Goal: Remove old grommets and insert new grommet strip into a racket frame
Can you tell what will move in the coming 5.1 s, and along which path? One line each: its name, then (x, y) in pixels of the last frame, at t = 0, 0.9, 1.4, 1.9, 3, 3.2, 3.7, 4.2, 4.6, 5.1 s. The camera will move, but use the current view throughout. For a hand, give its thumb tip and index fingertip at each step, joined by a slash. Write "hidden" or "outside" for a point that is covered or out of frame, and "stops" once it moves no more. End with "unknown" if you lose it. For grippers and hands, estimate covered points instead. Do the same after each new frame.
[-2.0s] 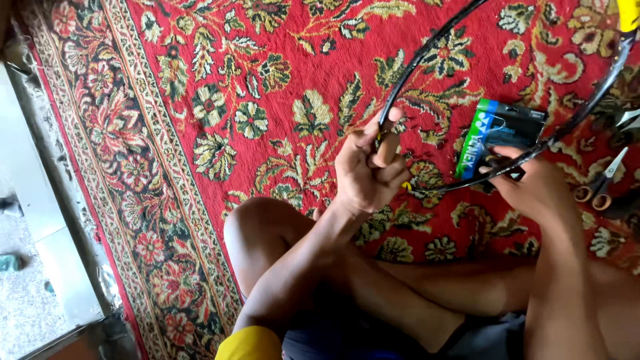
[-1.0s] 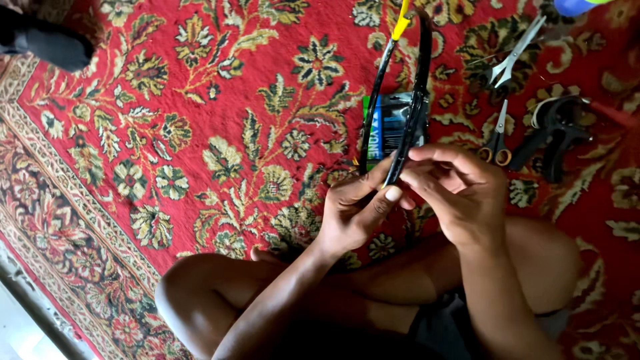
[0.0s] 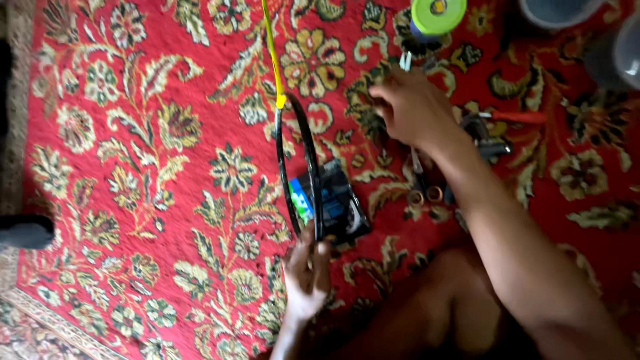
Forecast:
black and yellow badminton racket: (281, 102) (398, 62) (491, 104) (431, 143) (437, 209) (436, 202) (437, 197) (436, 199) (444, 202) (457, 203)
thin metal awl with dark handle: hidden (523, 77) (486, 103) (436, 137) (392, 175) (391, 176) (386, 172) (384, 170) (383, 171) (390, 172)
left hand: (321, 246)/(319, 221) (294, 179)/(316, 157) (325, 136)/(346, 129) (299, 143)/(314, 145) (343, 142)/(353, 155) (346, 144)/(368, 145) (347, 138)/(357, 148) (346, 138)/(347, 151) (349, 138)/(364, 146) (358, 143)/(370, 153)
right hand: (378, 107)/(371, 96) (496, 98)/(490, 100) (608, 143)/(604, 162) (439, 149)/(419, 138) (402, 197)/(392, 173) (398, 196)/(393, 170) (395, 190)/(387, 168) (392, 187)/(385, 165) (391, 183)/(383, 163) (398, 184)/(394, 157)

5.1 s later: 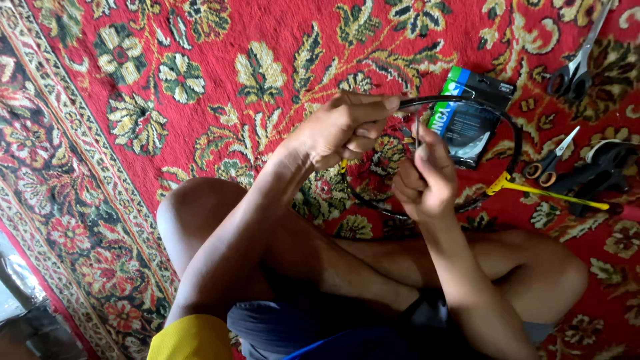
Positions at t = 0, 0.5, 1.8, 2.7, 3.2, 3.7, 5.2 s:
black and yellow badminton racket: (499, 183) (495, 183) (498, 176) (500, 200) (556, 240) (555, 179) (540, 18)
thin metal awl with dark handle: (417, 142) (414, 143) (421, 132) (416, 142) (407, 180) (414, 206) (465, 153)
left hand: (390, 105)/(401, 119) (388, 104)/(402, 104) (387, 93)/(398, 106) (390, 121)/(414, 114) (357, 143)/(392, 132) (359, 227)/(391, 204) (300, 141)/(311, 117)
right hand: (424, 156)/(424, 125) (416, 157)/(408, 152) (425, 145)/(421, 115) (424, 150)/(414, 136) (390, 199)/(413, 191) (396, 196)/(403, 198) (458, 160)/(465, 148)

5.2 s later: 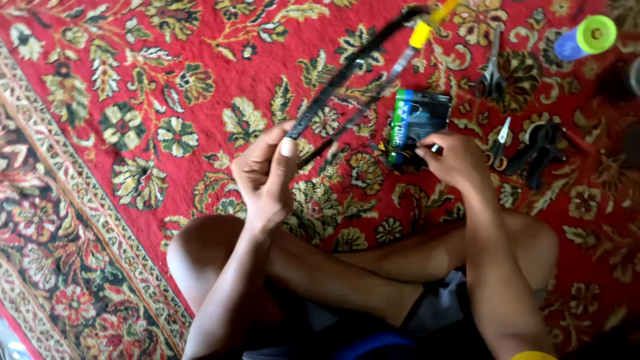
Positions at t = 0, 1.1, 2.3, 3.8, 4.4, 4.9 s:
thin metal awl with dark handle: (424, 148) (417, 127) stops
cutting pliers with black and yellow handles: (388, 154) (419, 163) (429, 171) (431, 173) (435, 180) (440, 189)
left hand: (290, 143)/(295, 124) (391, 149)/(391, 122) (413, 159)/(403, 137) (417, 165)/(406, 140) (417, 162)/(412, 141) (426, 168)/(422, 152)
right hand: (420, 154)/(423, 145) (424, 178)/(417, 132) (436, 181)/(420, 148) (433, 187)/(416, 163) (447, 187)/(436, 152) (452, 199)/(444, 158)

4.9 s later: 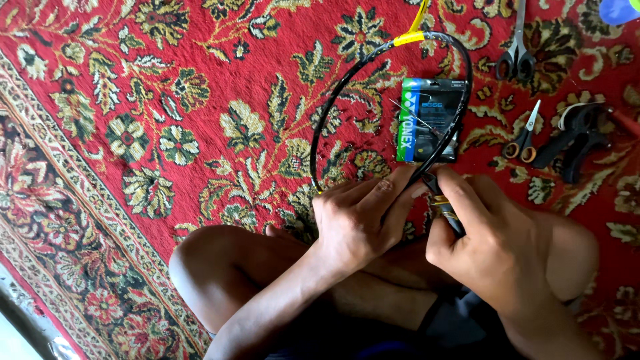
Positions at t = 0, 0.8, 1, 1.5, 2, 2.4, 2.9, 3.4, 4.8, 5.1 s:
black and yellow badminton racket: (409, 38) (411, 38) (412, 40) (410, 41) (413, 42) (421, 46) (422, 26) outside outside outside
cutting pliers with black and yellow handles: (441, 202) (436, 197) (437, 198) (436, 200) (439, 198) (496, 154) (484, 149) (478, 167) (517, 182) (511, 186)
left hand: (417, 186)/(412, 167) (415, 186)/(407, 167) (419, 189)/(410, 167) (418, 188)/(407, 167) (420, 190)/(408, 167) (415, 206)/(417, 171) (318, 134)/(276, 106) (284, 126)/(306, 99) (285, 163)/(292, 116) (278, 159)/(298, 115)
right hand: (455, 214)/(443, 169) (446, 212)/(436, 167) (445, 212)/(437, 168) (448, 217)/(439, 172) (449, 207)/(432, 173) (451, 160)/(477, 145) (460, 146)/(454, 127) (446, 162)/(454, 147) (482, 175)/(490, 136) (474, 177)/(480, 153)

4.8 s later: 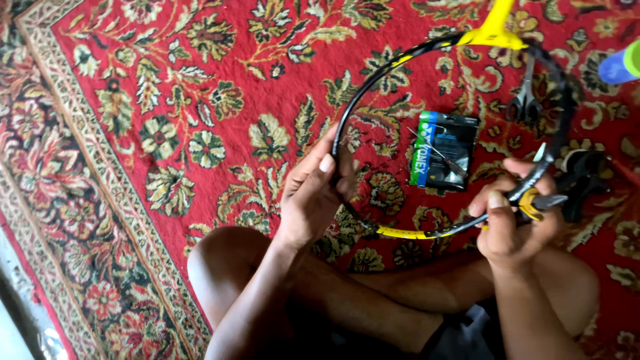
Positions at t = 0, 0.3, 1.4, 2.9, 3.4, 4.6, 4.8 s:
black and yellow badminton racket: (492, 36) (471, 45) (429, 61) (441, 73) (431, 85) (421, 55) (439, 63)
cutting pliers with black and yellow handles: (529, 205) (532, 206) (515, 211) (464, 141) (487, 197) (423, 156) (433, 163)
left hand: (328, 165)/(338, 126) (325, 160)/(344, 126) (367, 148)/(371, 130) (417, 179)/(417, 205) (433, 235)/(420, 266) (393, 149)/(381, 163) (410, 149)/(406, 144)
right hand: (497, 196)/(506, 163) (491, 197)/(496, 176) (471, 207)/(470, 173) (421, 139)/(430, 121) (435, 197)/(435, 172) (408, 165)/(409, 144) (445, 153)/(453, 143)

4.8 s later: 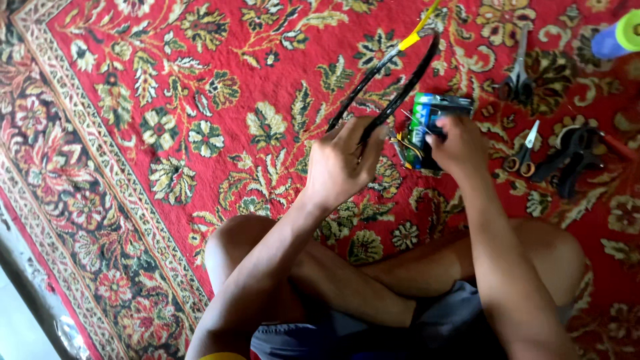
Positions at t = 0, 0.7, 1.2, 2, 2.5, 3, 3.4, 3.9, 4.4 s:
black and yellow badminton racket: (409, 41) (419, 35) (430, 35) (437, 36) (429, 40) (425, 38) (420, 40) (422, 42) (430, 40)
thin metal awl with dark handle: (432, 130) (433, 166) (460, 151) (466, 160) (453, 168) (428, 176) (429, 186) (427, 184) (436, 185)
left hand: (384, 130)/(380, 125) (408, 142)/(389, 130) (413, 148)/(396, 144) (425, 151)/(397, 163) (413, 164)/(393, 172) (393, 159)/(387, 172) (399, 166)/(390, 166) (403, 162)/(387, 167) (414, 152)/(388, 163)
right hand: (432, 137)/(440, 127) (438, 209)/(439, 180) (439, 207)/(436, 181) (446, 216)/(441, 192) (438, 209)/(426, 184) (427, 204)/(420, 184) (412, 214)/(429, 209) (422, 205)/(404, 222) (436, 200)/(409, 217)

